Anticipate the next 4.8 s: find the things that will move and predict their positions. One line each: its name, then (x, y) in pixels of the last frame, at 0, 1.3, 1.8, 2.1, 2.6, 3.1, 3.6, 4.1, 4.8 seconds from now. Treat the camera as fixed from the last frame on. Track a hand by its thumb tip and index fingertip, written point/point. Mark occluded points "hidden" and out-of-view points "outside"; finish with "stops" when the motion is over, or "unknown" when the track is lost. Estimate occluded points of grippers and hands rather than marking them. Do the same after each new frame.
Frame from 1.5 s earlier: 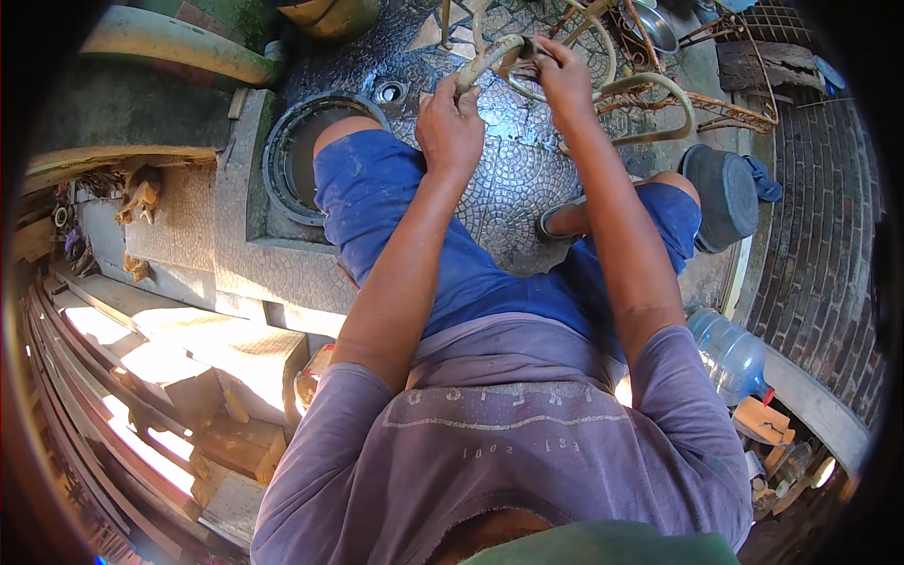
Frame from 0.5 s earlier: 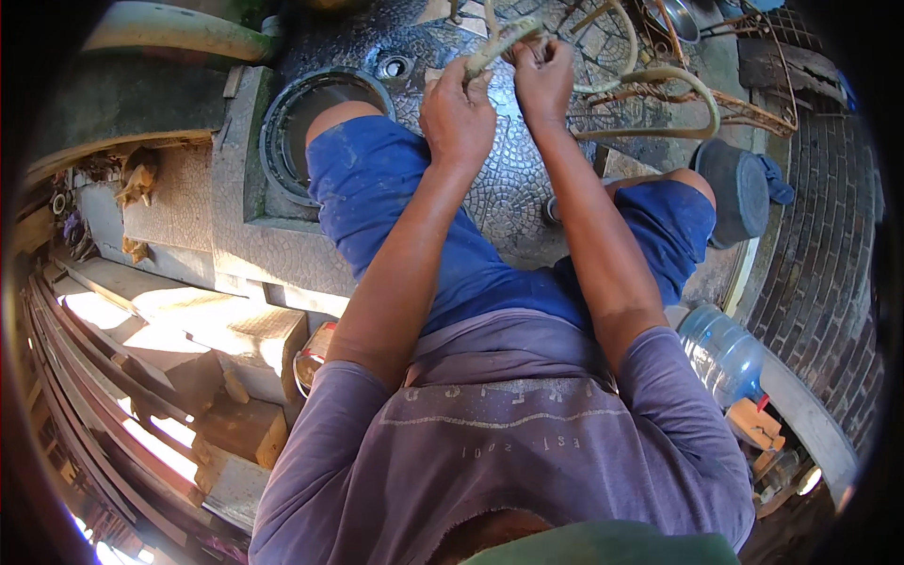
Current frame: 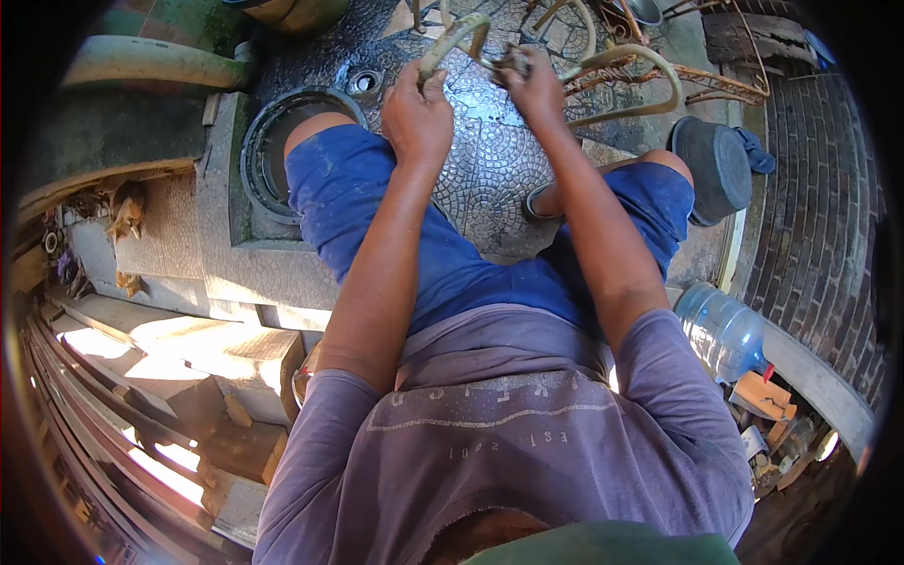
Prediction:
crumpled brown sandpaper: (511, 62) (506, 69) (590, 106) (555, 89) (490, 75) (486, 67) (571, 82) (558, 120) (645, 60)
right hand: (508, 68)/(522, 53) (505, 75)/(505, 72) (593, 99)/(592, 92) (560, 88)/(551, 84) (495, 75)/(486, 69) (491, 69)/(490, 60) (574, 85)/(570, 71) (561, 116)/(562, 103) (660, 73)/(658, 55)

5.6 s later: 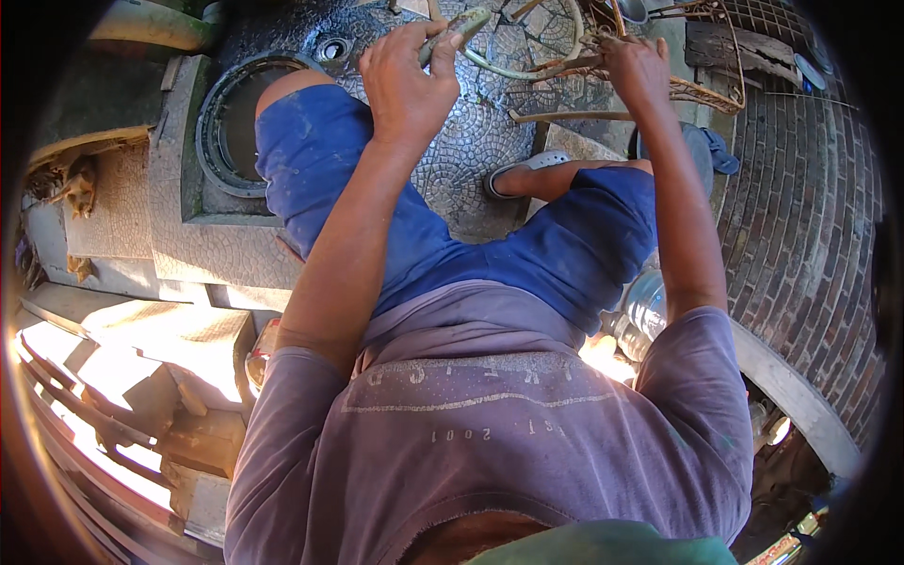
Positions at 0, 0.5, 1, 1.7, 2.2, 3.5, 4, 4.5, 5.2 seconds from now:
crumpled brown sandpaper: (605, 51) (555, 67) (581, 72) (581, 66) (589, 69) (581, 63) (537, 79) (543, 72) (528, 75)
left hand: (454, 42)/(442, 32) (454, 42)/(440, 31) outside outside outside outside outside stops
right hand: (614, 55)/(603, 48) (561, 79)/(562, 77) (595, 73)/(598, 69) (575, 64)/(575, 58) (601, 68)/(598, 58) (581, 58)/(582, 58) (546, 74)/(538, 75) (553, 71)/(553, 66) (527, 78)/(528, 66)

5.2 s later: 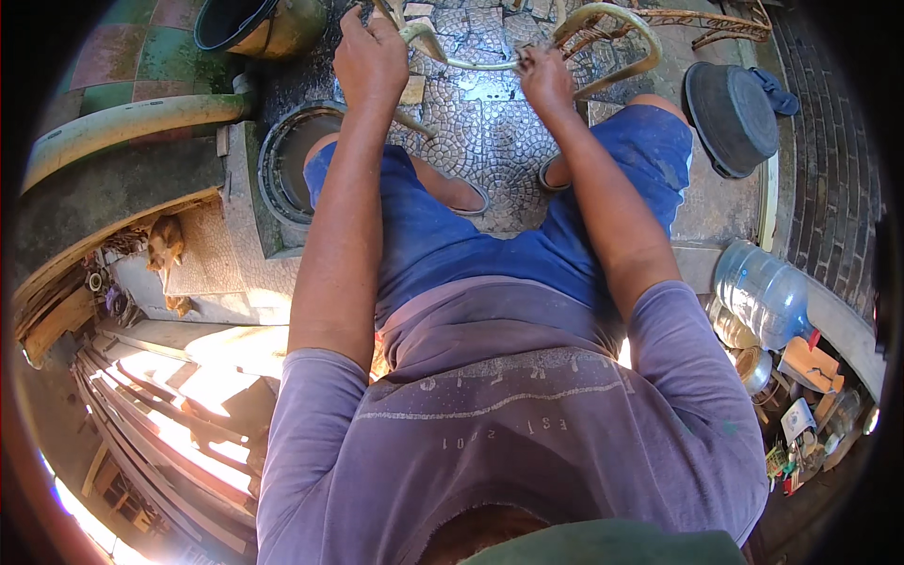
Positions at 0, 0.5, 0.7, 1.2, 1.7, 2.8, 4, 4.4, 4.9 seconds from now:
crumpled brown sandpaper: (525, 59) (538, 54) (527, 52) (504, 83) (548, 70) (261, 135) hidden hidden (297, 111)
left hand: (379, 14)/(357, 8) (378, 15)/(358, 8) (375, 14)/(356, 8) (386, 14)/(370, 16) (471, 96)/(436, 55) (251, 135)/(250, 124) (345, 199)/(339, 198) (327, 186)/(326, 190) (280, 116)/(282, 110)
right hand: (526, 63)/(522, 50) (539, 60)/(536, 48) (532, 58)/(525, 47) (506, 77)/(504, 63) (560, 56)/(554, 47) (561, 104)/(558, 98) (567, 169)/(566, 169) (550, 158)/(547, 156) (485, 105)/(481, 96)

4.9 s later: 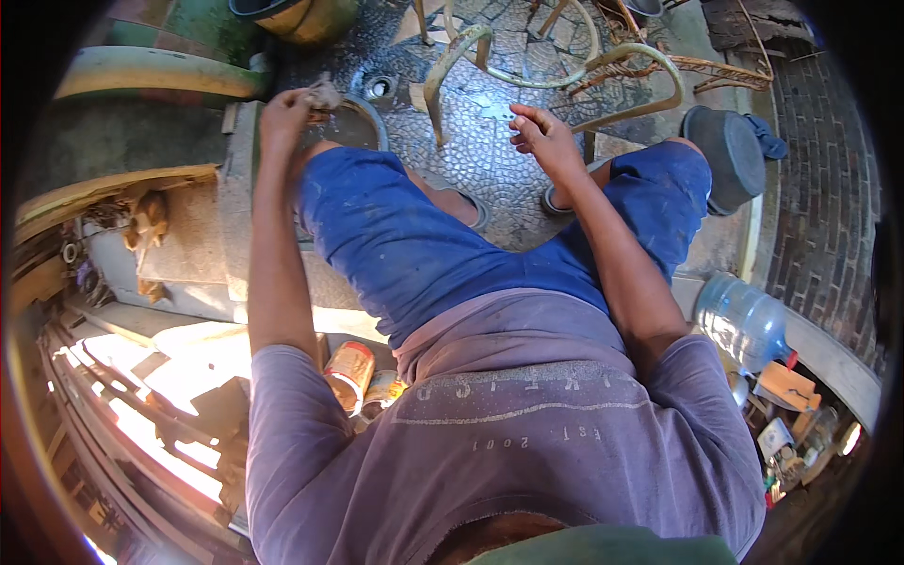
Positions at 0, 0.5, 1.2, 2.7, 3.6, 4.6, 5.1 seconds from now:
crumpled brown sandpaper: (323, 96) (456, 140) (508, 32) (555, 57) (541, 65) (514, 66) (513, 70)
left hand: (307, 96)/(308, 92) (450, 136)/(454, 134) (439, 107)/(410, 83) (513, 131)/(495, 124) (517, 130)/(504, 117) (511, 127)/(496, 114) (509, 129)/(495, 114)
right hand: (518, 120)/(512, 111) (470, 146)/(476, 118) (520, 40)/(520, 13) (560, 64)/(545, 40) (544, 49)/(531, 56) (514, 65)/(536, 63) (511, 65)/(519, 69)

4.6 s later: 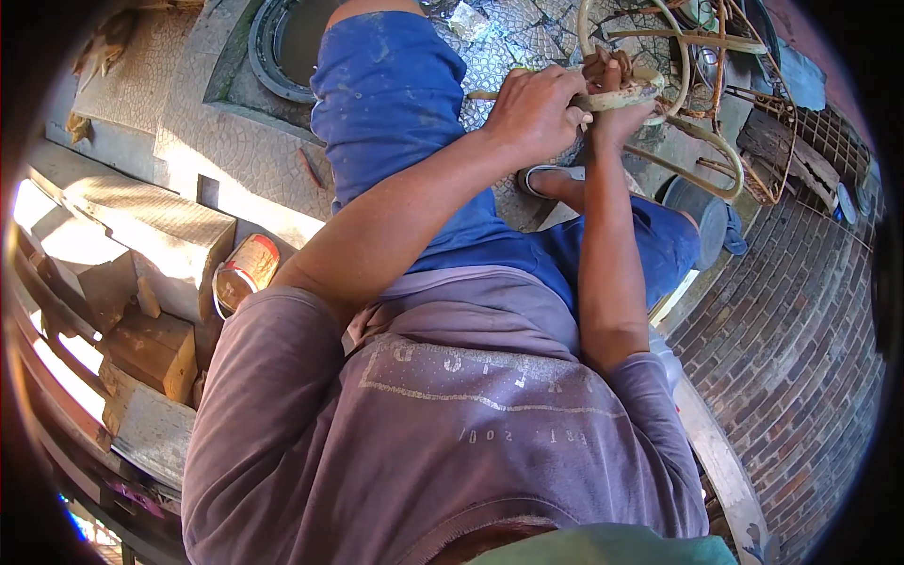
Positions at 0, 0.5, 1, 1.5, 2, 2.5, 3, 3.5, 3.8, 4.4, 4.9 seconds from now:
crumpled brown sandpaper: (610, 65) (604, 65) (615, 122) (622, 122) (650, 120) (641, 92) (651, 97) (598, 112) (560, 111) (570, 141) (590, 142)
small knife with reddish handle: (311, 168) (311, 168) (311, 168) (311, 168) (311, 168) (311, 168) hidden hidden hidden (308, 157) (284, 133)
left hand: (588, 120)/(581, 98) (584, 120)/(580, 97) (590, 124)/(585, 103) (592, 124)/(586, 101) (587, 121)/(579, 103) (576, 117)/(577, 89) (532, 59)/(532, 45) (533, 52)/(529, 36) outside (325, 168)/(311, 179) (290, 135)/(284, 144)
right hand: (614, 66)/(629, 77) (607, 62)/(606, 67) (598, 102)/(610, 112) (614, 106)/(622, 102) (659, 107)/(663, 96) (629, 131)/(626, 97) (629, 119)/(640, 94) (603, 118)/(606, 97) (564, 117)/(564, 102) (585, 146)/(587, 136) (612, 150)/(615, 136)

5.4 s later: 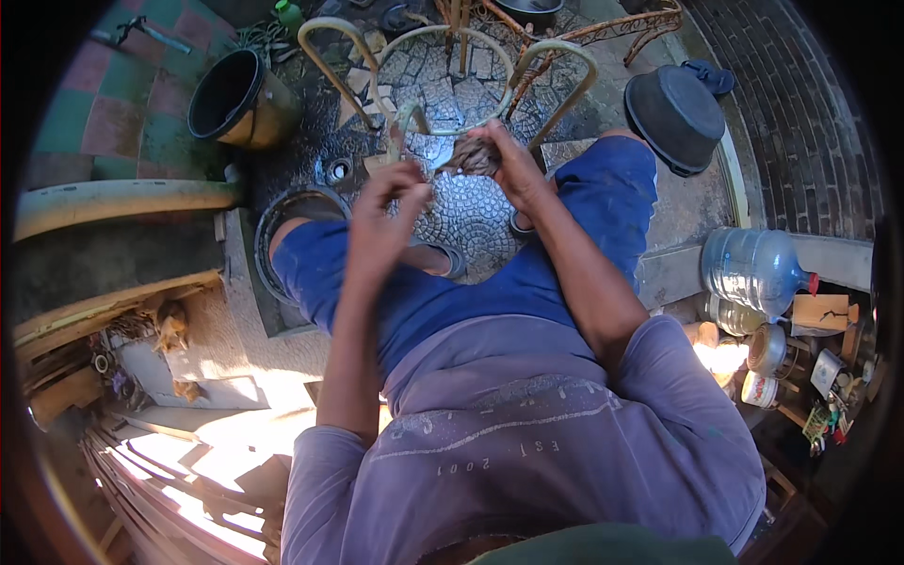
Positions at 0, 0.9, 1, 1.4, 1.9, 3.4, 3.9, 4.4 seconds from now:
crumpled brown sandpaper: (470, 155) (457, 177) (439, 177) (377, 166) (431, 162) stops
small knife with reddish handle: (421, 172) (481, 120) (472, 110) (397, 106) (396, 117) (394, 118) (387, 121) (395, 111)
left hand: (425, 191)/(418, 192) (448, 191)/(438, 174) (431, 192)/(422, 175) (383, 184)/(367, 175) (425, 170)/(410, 158) stops
right hand: (496, 120)/(469, 136) (478, 138)/(466, 130) (478, 129)/(469, 111) (422, 111)/(410, 94) (426, 129)/(407, 110) (412, 110)/(400, 100) (417, 128)/(399, 115) (419, 106)/(406, 92)

